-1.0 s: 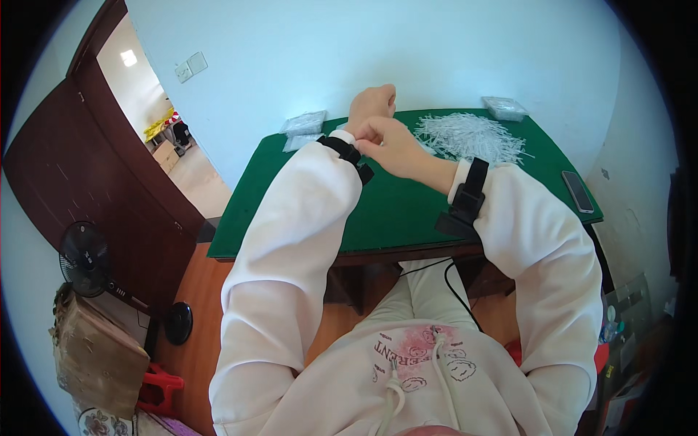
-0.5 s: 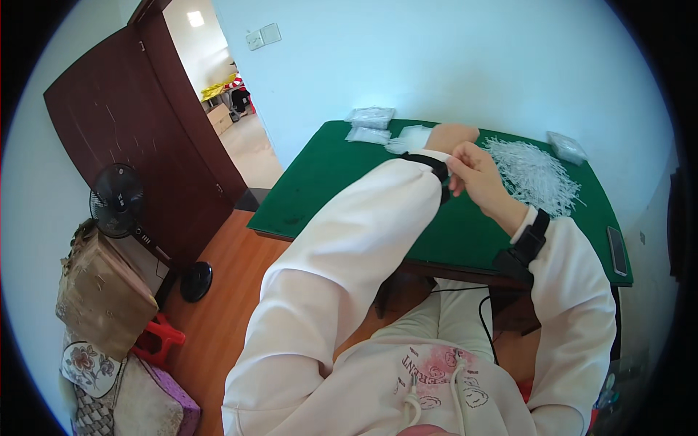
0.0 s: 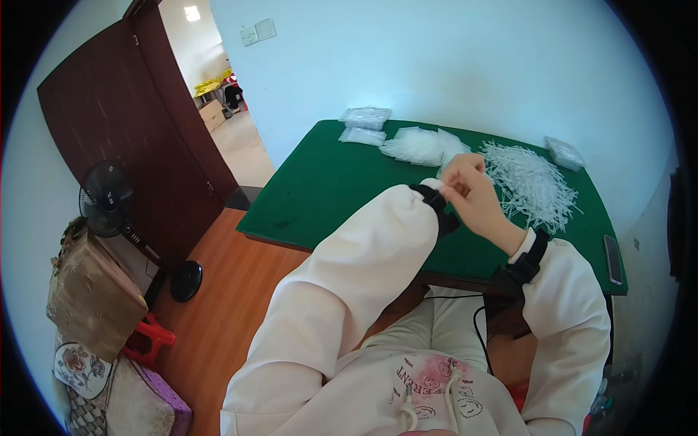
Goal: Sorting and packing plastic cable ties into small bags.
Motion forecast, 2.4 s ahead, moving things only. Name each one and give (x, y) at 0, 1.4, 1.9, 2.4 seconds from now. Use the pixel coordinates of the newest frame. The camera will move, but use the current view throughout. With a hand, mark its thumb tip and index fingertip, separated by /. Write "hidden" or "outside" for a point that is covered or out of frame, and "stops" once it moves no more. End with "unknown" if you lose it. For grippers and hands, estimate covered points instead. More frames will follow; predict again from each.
left hand: (480, 170)/(479, 171) (467, 213)/(452, 212) (466, 211)/(451, 210) unknown
right hand: (445, 188)/(449, 187) (555, 257)/(457, 220) (538, 241)/(452, 208) (567, 178)/(485, 144)

